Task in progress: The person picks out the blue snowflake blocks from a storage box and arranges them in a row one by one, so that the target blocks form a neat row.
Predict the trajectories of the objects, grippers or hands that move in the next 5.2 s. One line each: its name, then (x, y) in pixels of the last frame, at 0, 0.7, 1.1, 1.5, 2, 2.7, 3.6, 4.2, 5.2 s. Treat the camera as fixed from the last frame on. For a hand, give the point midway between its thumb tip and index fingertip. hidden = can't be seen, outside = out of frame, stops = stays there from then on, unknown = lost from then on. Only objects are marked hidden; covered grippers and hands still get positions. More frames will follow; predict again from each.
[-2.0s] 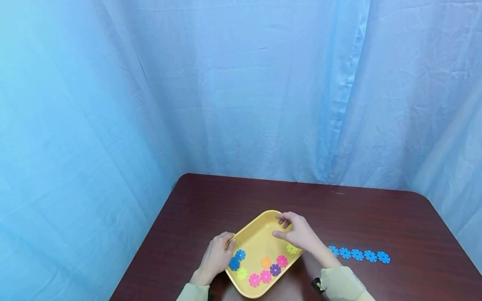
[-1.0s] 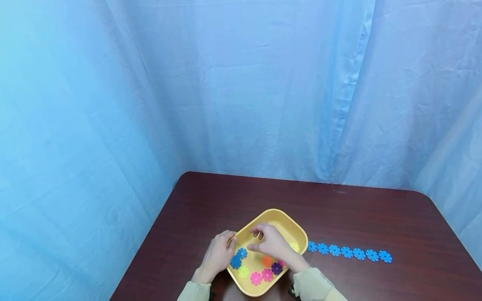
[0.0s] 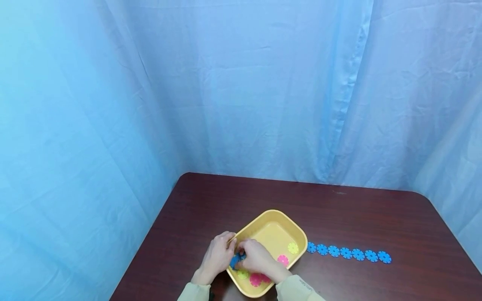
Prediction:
blue snowflake block: (235, 263) (235, 262) (236, 259) (241, 253) (249, 244) (256, 235) (276, 227) (292, 224) (323, 223)
right hand: (240, 259) (241, 260) (241, 259) (245, 253) (251, 244) (257, 235) (276, 227) (293, 224) (322, 221)

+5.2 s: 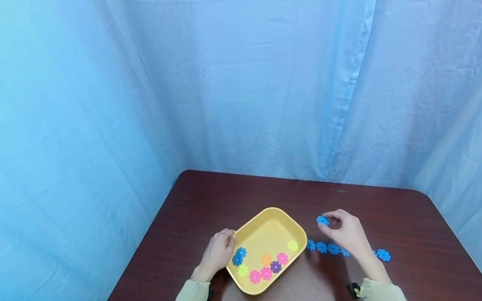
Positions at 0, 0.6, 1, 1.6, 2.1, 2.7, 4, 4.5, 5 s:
blue snowflake block: (323, 221) (344, 224) (360, 227) (379, 235) (392, 241) (397, 251) (397, 257) stops
right hand: (322, 219) (343, 222) (359, 224) (379, 232) (392, 238) (399, 248) (399, 238) (366, 223) (328, 213)

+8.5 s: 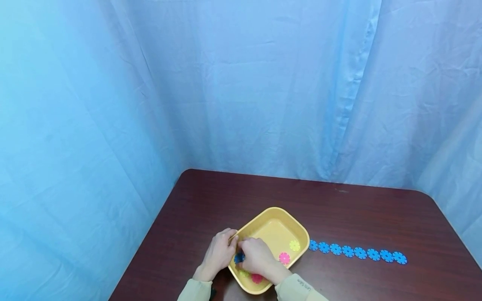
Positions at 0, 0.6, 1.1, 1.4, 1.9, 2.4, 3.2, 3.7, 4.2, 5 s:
blue snowflake block: (240, 258) (239, 256) (247, 249) (253, 243) (265, 234) (277, 227) (301, 223) (321, 223) (335, 224) (372, 232)
right hand: (243, 258) (244, 256) (249, 249) (254, 243) (265, 234) (278, 227) (301, 222) (319, 222) (333, 224) (371, 229)

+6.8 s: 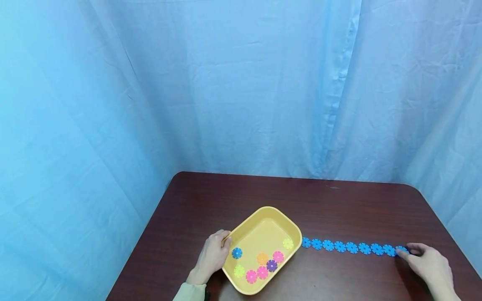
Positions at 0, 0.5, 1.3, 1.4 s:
right hand: (405, 249) (399, 229) (353, 209) (347, 206)

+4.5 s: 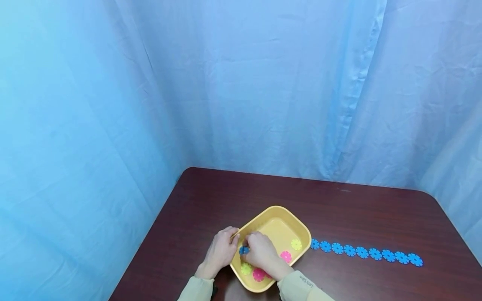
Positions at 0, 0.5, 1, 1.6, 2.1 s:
blue snowflake block: (244, 250) (248, 245) (254, 233) (267, 226) (287, 218)
right hand: (249, 251) (252, 243) (256, 233) (269, 226) (288, 219)

